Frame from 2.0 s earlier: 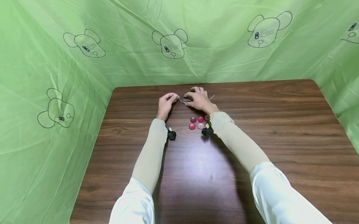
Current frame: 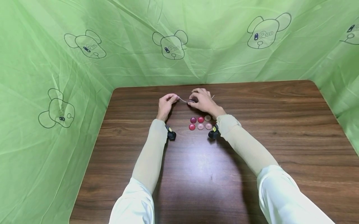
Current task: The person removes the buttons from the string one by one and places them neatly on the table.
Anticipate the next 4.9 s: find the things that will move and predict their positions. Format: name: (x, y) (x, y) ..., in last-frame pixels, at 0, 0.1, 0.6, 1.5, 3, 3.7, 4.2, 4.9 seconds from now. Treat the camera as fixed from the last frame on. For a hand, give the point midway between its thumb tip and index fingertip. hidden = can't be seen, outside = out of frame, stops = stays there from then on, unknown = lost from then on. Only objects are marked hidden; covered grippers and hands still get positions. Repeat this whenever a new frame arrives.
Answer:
thin pale purple string: (185, 101) (186, 100) (193, 98) (200, 97) (204, 97) (196, 100) stops
dark brown button: (190, 101) (191, 101) (198, 99) (212, 98) (231, 98) (235, 98) (235, 101) (227, 119)
right hand: (188, 101) (190, 101) (198, 99) (212, 97) (232, 97) (237, 97) (236, 100) (227, 120)

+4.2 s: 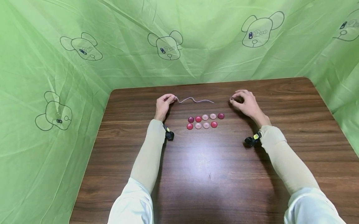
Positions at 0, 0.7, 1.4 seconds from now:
dark brown button: (232, 100) (224, 118) (222, 124)
right hand: (232, 99) (224, 118) (221, 125)

